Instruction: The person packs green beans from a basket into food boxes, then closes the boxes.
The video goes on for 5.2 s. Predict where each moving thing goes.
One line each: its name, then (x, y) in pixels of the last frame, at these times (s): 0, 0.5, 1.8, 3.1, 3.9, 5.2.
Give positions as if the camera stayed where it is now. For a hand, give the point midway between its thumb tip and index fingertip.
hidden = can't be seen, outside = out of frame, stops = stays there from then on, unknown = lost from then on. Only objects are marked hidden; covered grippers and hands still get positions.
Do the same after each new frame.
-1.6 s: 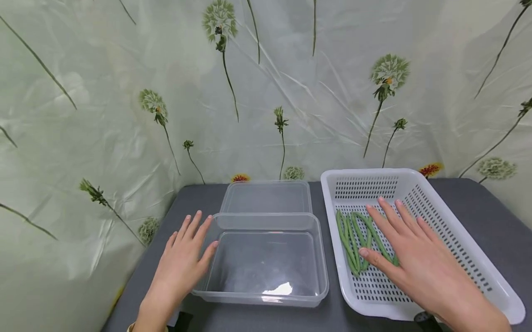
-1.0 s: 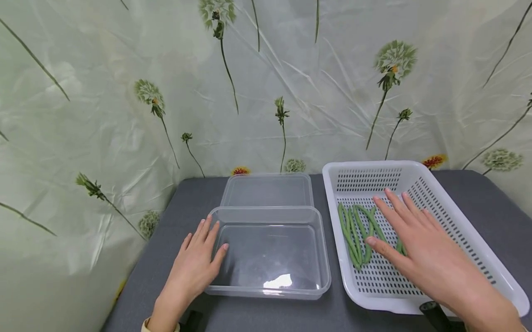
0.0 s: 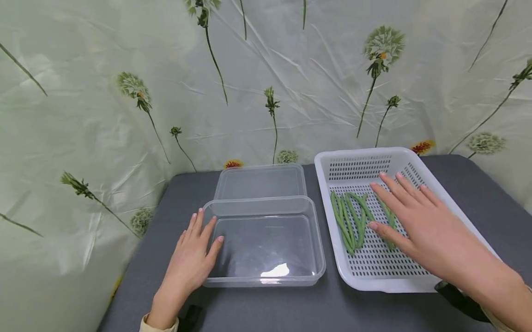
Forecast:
green bean: (370, 215) (370, 215) (370, 215) (372, 201) (327, 207) (291, 238)
right hand: (373, 207) (363, 189) (360, 193) (359, 185) (311, 190) (287, 200)

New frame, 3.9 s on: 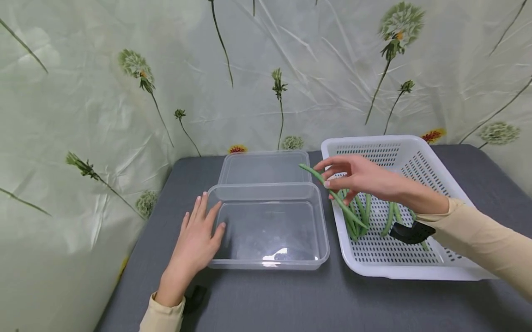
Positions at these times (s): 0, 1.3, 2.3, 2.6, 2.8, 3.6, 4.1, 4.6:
green bean: (335, 196) (295, 225) stops
right hand: (318, 179) (294, 188) (346, 177) (350, 182) (351, 188) (353, 197) (352, 194) (356, 187)

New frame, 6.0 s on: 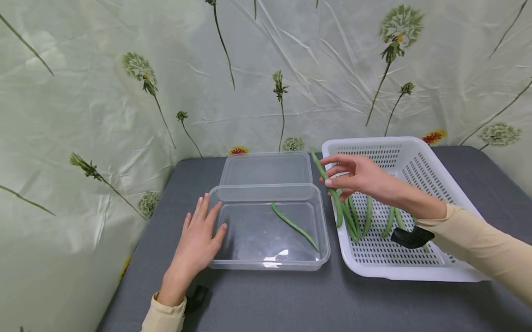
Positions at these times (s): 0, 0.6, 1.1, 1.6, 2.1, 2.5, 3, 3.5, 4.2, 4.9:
green bean: (332, 188) (302, 201) (296, 218) (280, 237) stops
green bean: (355, 215) (355, 215) (355, 215) (355, 215) (355, 215) (355, 215) (355, 215) (355, 215) (356, 206) (356, 193)
right hand: (322, 175) (291, 192) (284, 205) (303, 191) (340, 181) (346, 190) (350, 193) (349, 199) (350, 195) (352, 177)

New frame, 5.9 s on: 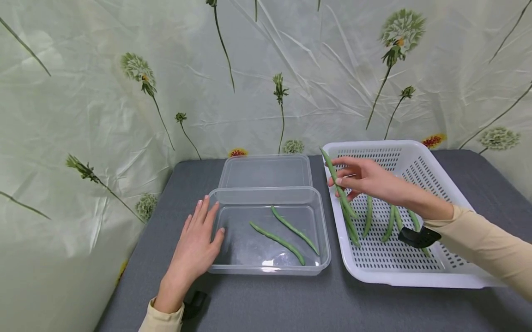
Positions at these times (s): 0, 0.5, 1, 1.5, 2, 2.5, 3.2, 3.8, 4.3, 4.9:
green bean: (338, 184) (317, 200) (299, 216) (282, 234) stops
green bean: (351, 222) (351, 222) (351, 222) (351, 222) (351, 222) (351, 222) (351, 222) (351, 222) (350, 213) (360, 202)
right hand: (330, 173) (307, 189) (287, 213) (287, 216) (311, 197) (341, 192) (346, 196) (344, 200) (344, 199) (351, 180)

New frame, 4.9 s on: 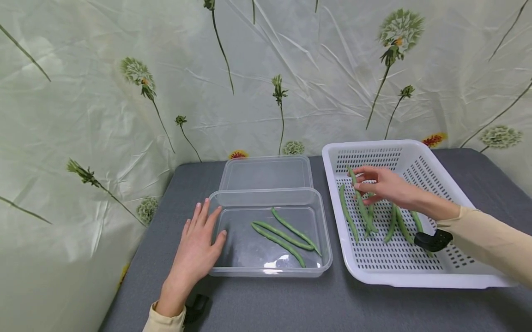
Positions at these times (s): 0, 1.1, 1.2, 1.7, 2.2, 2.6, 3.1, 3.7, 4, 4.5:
green bean: (360, 202) (330, 200) (325, 201) (304, 209) (289, 233) stops
right hand: (352, 181) (316, 177) (312, 177) (293, 192) (285, 204) (297, 196) (329, 186) (347, 186) (344, 192) (345, 201)

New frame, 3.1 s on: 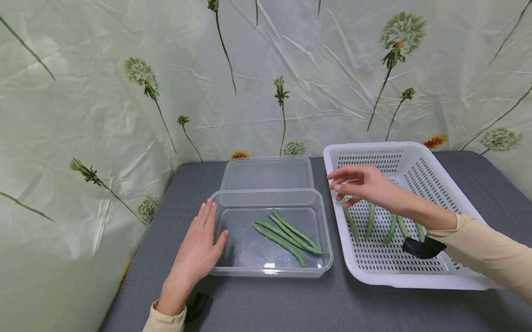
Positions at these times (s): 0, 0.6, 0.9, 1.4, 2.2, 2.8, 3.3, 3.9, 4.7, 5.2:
green bean: (348, 215) (348, 215) (348, 215) (348, 215) (351, 214) (354, 201) (351, 190) (322, 198) (296, 220) (291, 241)
right hand: (330, 186) (348, 187) (346, 193) (346, 202) (344, 204) (347, 188) (344, 179) (314, 191) (285, 215) (297, 204)

